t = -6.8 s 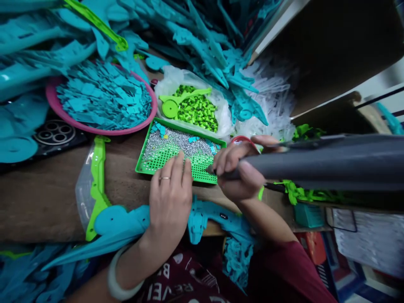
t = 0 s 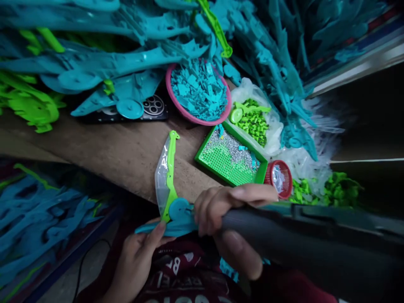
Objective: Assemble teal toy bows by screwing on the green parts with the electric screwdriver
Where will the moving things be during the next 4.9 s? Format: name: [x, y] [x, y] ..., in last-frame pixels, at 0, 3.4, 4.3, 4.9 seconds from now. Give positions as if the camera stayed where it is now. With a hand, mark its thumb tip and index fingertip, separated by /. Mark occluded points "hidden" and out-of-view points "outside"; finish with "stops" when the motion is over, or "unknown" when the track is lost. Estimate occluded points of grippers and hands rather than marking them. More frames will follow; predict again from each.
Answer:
gray electric screwdriver: [316, 240] [392, 196] [390, 199] [327, 166]
teal toy bow with green tips: [218, 231] [235, 230] stops
left hand: [166, 223]/[171, 225] [239, 193]/[233, 189] [246, 175]/[242, 177] [247, 236]/[256, 243]
right hand: [223, 246]/[242, 207] [336, 179]/[348, 173] [331, 181]/[345, 176] [297, 161]/[303, 151]

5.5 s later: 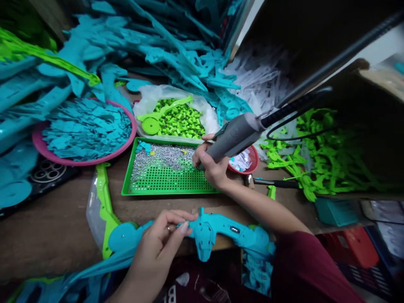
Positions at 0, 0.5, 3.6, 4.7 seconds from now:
gray electric screwdriver: [230, 141] [248, 139] [295, 236] [274, 138]
teal toy bow with green tips: [203, 234] [206, 234] [198, 226] [195, 235]
left hand: [187, 223]/[191, 226] [212, 237]/[215, 237] [221, 229]/[222, 229] [241, 252]/[245, 235]
right hand: [198, 151]/[205, 136] [215, 149]/[218, 134] [243, 254]/[235, 224] [222, 150]/[229, 138]

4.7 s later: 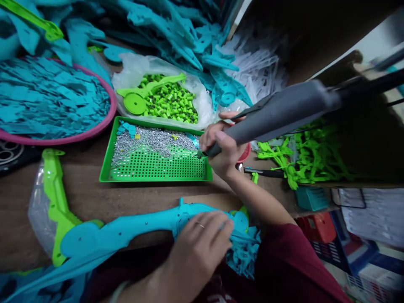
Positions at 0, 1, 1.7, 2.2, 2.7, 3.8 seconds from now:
gray electric screwdriver: [275, 118] [227, 114] [232, 115] [236, 115] [227, 116] [370, 247]
left hand: [229, 236]/[234, 220] [224, 242]/[229, 223] [225, 245]/[229, 232] [225, 241]/[231, 226] [232, 236]/[239, 226] [237, 236]/[241, 228]
right hand: [217, 132]/[225, 118] [188, 128]/[194, 118] unknown

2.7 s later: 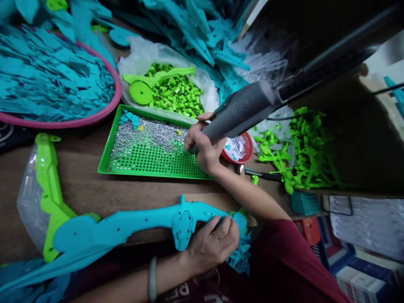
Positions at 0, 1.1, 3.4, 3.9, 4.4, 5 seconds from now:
gray electric screwdriver: [237, 116] [389, 260] hidden [314, 164] [279, 116] [279, 116]
teal toy bow with green tips: [183, 222] [184, 224] [189, 225] [181, 237] [182, 251] [178, 251]
left hand: [231, 237]/[238, 228] [236, 238]/[240, 229] [238, 235]/[246, 231] [224, 242]/[235, 237] [214, 247]/[216, 238] [228, 257]/[215, 248]
right hand: [194, 130]/[200, 118] [285, 238]/[284, 215] unknown

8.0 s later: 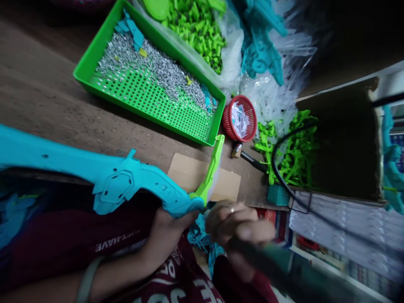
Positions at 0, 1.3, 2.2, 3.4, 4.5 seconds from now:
gray electric screwdriver: [284, 269] [297, 106] stops
teal toy bow with green tips: [116, 184] [136, 192] [161, 189] [132, 209] [167, 174]
small black-handled hammer: [251, 159] [251, 159] [251, 159] [251, 159] [274, 158]
left hand: [203, 207]/[200, 206] [181, 217]/[194, 214] unknown
right hand: [243, 250]/[229, 214] [206, 218]/[208, 195] [71, 214]/[84, 165] [71, 195]/[59, 153] [274, 163]/[269, 154]

